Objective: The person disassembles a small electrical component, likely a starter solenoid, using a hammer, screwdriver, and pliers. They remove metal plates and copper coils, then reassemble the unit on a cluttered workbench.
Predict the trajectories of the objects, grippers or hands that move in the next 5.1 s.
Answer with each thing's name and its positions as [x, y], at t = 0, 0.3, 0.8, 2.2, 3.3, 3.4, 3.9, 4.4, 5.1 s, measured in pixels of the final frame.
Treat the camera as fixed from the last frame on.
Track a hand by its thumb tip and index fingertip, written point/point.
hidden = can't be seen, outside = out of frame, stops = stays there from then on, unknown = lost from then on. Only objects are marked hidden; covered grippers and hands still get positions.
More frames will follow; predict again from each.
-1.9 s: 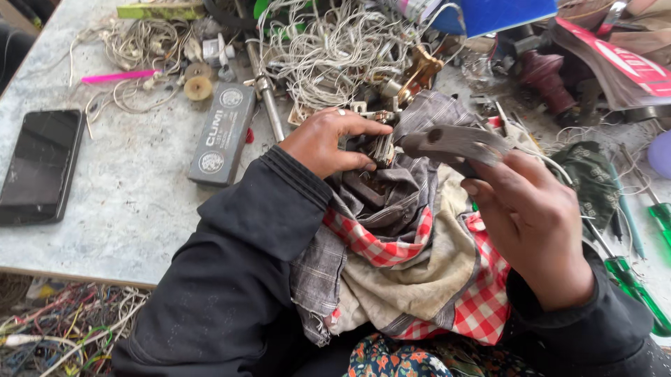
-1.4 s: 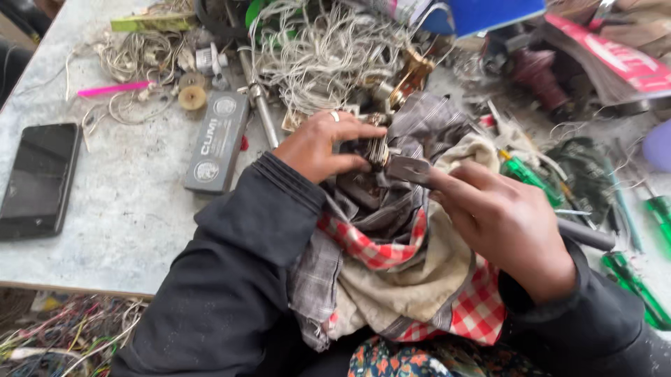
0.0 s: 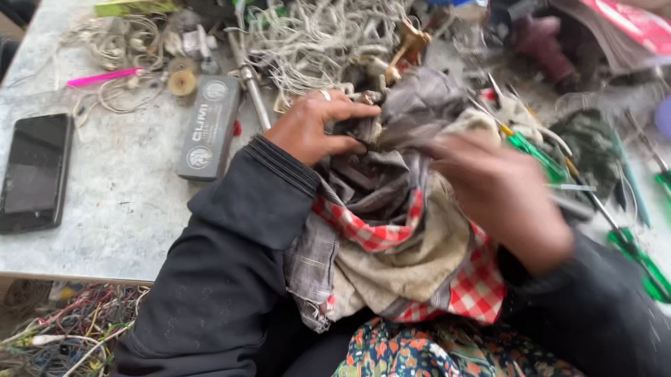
hammer with dark metal handle: [477, 165] [474, 159] [492, 145] [512, 172] [539, 168] [539, 141] [540, 128] [516, 171] [547, 158]
small transformer with copper coil and metal plates: [364, 128] [365, 131] [363, 133] [354, 75] [394, 147] [396, 149] [393, 144] [387, 142] [389, 150]
left hand: [358, 150]/[375, 109] [356, 153]/[373, 112] [353, 155]/[371, 112] [350, 104]/[336, 51] [390, 172]/[396, 127] [391, 172]/[397, 127] [386, 165]/[387, 124] [379, 164]/[379, 127] [376, 171]/[383, 126]
right hand: [446, 169]/[429, 146] [445, 165]/[434, 140] [453, 160]/[454, 143] [443, 176]/[432, 145] [459, 169]/[451, 136] [483, 149]/[482, 121] [482, 138]/[485, 122] [447, 164]/[441, 122] [415, 172]/[430, 150]

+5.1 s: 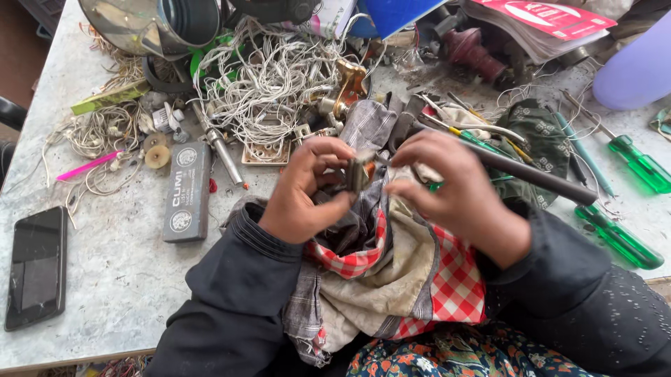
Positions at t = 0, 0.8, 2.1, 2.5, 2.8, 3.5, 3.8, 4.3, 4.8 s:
small transformer with copper coil and metal plates: [359, 174] [375, 186] [327, 173] [305, 174] [307, 173] [315, 170] [323, 174] [339, 165] [337, 156]
silver metal pliers: hidden hidden [457, 114] [457, 114] [457, 114] [467, 115] [468, 119] [482, 91] [407, 163]
small green screwdriver with yellow collar: [467, 136] [467, 136] [469, 136] [473, 132] [476, 146] [474, 149] [435, 157] stops
left hand: [352, 195]/[347, 154] [381, 212]/[382, 171] [308, 158]/[338, 139] [290, 151]/[316, 155] [291, 152]/[316, 154] [297, 149]/[321, 146] [306, 153]/[324, 148] [337, 168]/[342, 142] [347, 167]/[344, 137]
right hand: [388, 189]/[396, 165] [392, 190]/[397, 182] [476, 142]/[477, 126] [486, 122]/[485, 110] [478, 130]/[486, 127] [485, 122]/[479, 114] [485, 116]/[491, 100] [501, 107]/[506, 96] [428, 172]/[424, 154]

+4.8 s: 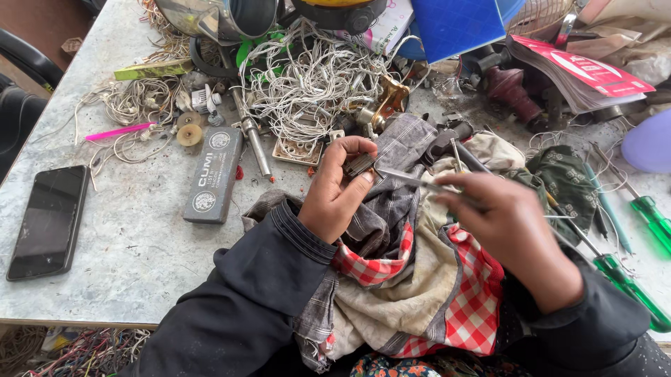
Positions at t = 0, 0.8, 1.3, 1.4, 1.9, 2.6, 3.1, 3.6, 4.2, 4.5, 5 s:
small transformer with copper coil and metal plates: [361, 167] [353, 177] [364, 189] [364, 190] [372, 180] [364, 168] [362, 167] [376, 189] [376, 187] [380, 210] [408, 196]
silver metal pliers: [428, 185] [419, 190] [403, 205] [403, 205] [412, 189] [403, 182] [404, 178] [410, 190] [406, 190] [411, 198] [441, 183]
left hand: [368, 179]/[371, 149] [340, 157]/[357, 152] [351, 174]/[364, 156] [351, 174]/[367, 157] [364, 174]/[374, 147] [378, 191]/[351, 136] [377, 182]/[365, 156] [366, 181]/[377, 160] [364, 160]/[380, 171] [370, 171]/[391, 196] [368, 179]/[371, 154]
right hand: [446, 198]/[445, 180] [431, 207]/[441, 204] [403, 230]/[425, 223] [403, 235]/[424, 225] [405, 215]/[422, 205] [396, 201]/[413, 191] [399, 190]/[402, 172] [396, 204]/[392, 189] [400, 199]/[402, 178] [415, 196]/[412, 179] [440, 190]/[440, 166]

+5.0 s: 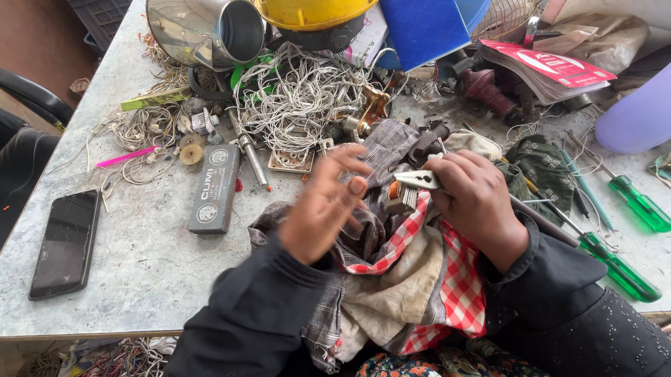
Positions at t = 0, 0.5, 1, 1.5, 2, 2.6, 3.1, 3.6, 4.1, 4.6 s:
small transformer with copper coil and metal plates: [401, 197] [384, 193] [363, 209] [369, 213] [367, 194] [347, 192] [334, 218] [331, 185] [324, 179] [326, 185]
silver metal pliers: [430, 181] [411, 181] [390, 218] [396, 203] [397, 188] [383, 217] [396, 217] [378, 199] [379, 207] [376, 206]
patchwork cloth, red check, grey and beige: [390, 262] [373, 255] [382, 257] [387, 257] [386, 255] [384, 258] [383, 263] [378, 260] stops
left hand: [358, 181]/[362, 159] [300, 195]/[308, 197] [346, 193]/[374, 177] [353, 183]/[378, 177] [358, 190]/[372, 175] [365, 215]/[334, 190] [322, 227]/[340, 209] [295, 182]/[326, 174] [290, 183]/[321, 173] [305, 192]/[312, 170]
right hand: [431, 189]/[428, 165] [415, 196]/[414, 169] [407, 214]/[394, 190] [406, 199]/[402, 181] [406, 206]/[402, 180] [372, 236]/[360, 248] [413, 207]/[394, 196] [385, 225]/[387, 195] [395, 223]/[389, 203] [400, 231]/[380, 200]

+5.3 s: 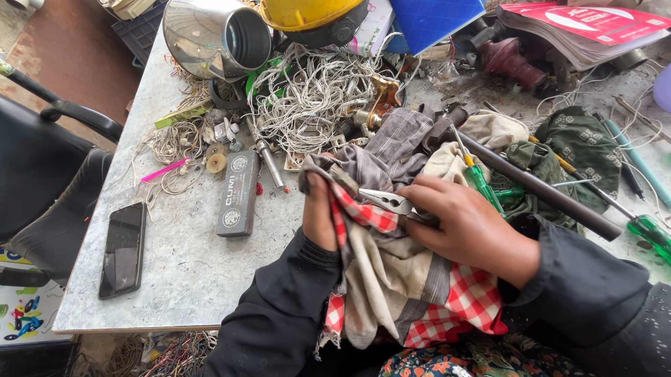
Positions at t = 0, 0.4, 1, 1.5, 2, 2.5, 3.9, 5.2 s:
small transformer with copper coil and metal plates: [344, 179] [337, 180] [358, 159] [368, 157] [376, 166] [377, 169] [395, 194] [394, 203]
silver metal pliers: [404, 206] [402, 204] [423, 187] [413, 197] [405, 196] [409, 197] [418, 185] [418, 185]
left hand: [309, 175]/[339, 161] [302, 169]/[338, 160] [338, 183]/[351, 169] [358, 185]/[350, 150] [363, 193]/[344, 149] [364, 198]/[349, 153] [378, 215]/[374, 176] [383, 205]/[395, 206]
right hand: [410, 227]/[400, 192] [426, 220]/[405, 194] [435, 194]/[426, 184] [421, 208]/[416, 194] [404, 257]/[405, 200] [418, 251]/[416, 208] [403, 205]/[411, 188] [402, 214]/[407, 198]

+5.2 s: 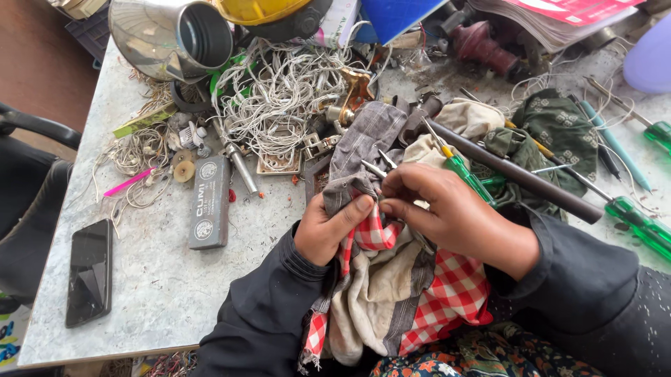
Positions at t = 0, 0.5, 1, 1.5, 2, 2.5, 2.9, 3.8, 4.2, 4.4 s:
small transformer with copper coil and metal plates: [375, 199] [375, 197] [371, 189] [370, 196] [307, 166] [350, 164] [359, 168] [377, 174] [380, 177] [362, 165]
patchwork cloth, red check, grey and beige: [390, 257] [389, 255] [390, 255] [388, 257] [382, 235] [383, 247] [383, 255] [386, 249] [386, 250] [391, 243]
left hand: [364, 202]/[376, 201] [358, 193]/[373, 194] [358, 188]/[376, 192] [350, 189]/[367, 189] [281, 160]/[314, 163] [338, 177]/[343, 136] [339, 181]/[345, 180] [354, 185]/[352, 165] [366, 194]/[359, 162] [348, 180]/[345, 161]
right hand: [384, 210]/[388, 193] [385, 209]/[388, 195] [392, 209]/[395, 196] [386, 207]/[393, 192] [438, 153]/[442, 144] [382, 207]/[376, 184] [381, 245]/[347, 228] [389, 195]/[384, 155] [390, 203]/[382, 149] [427, 163]/[432, 144]

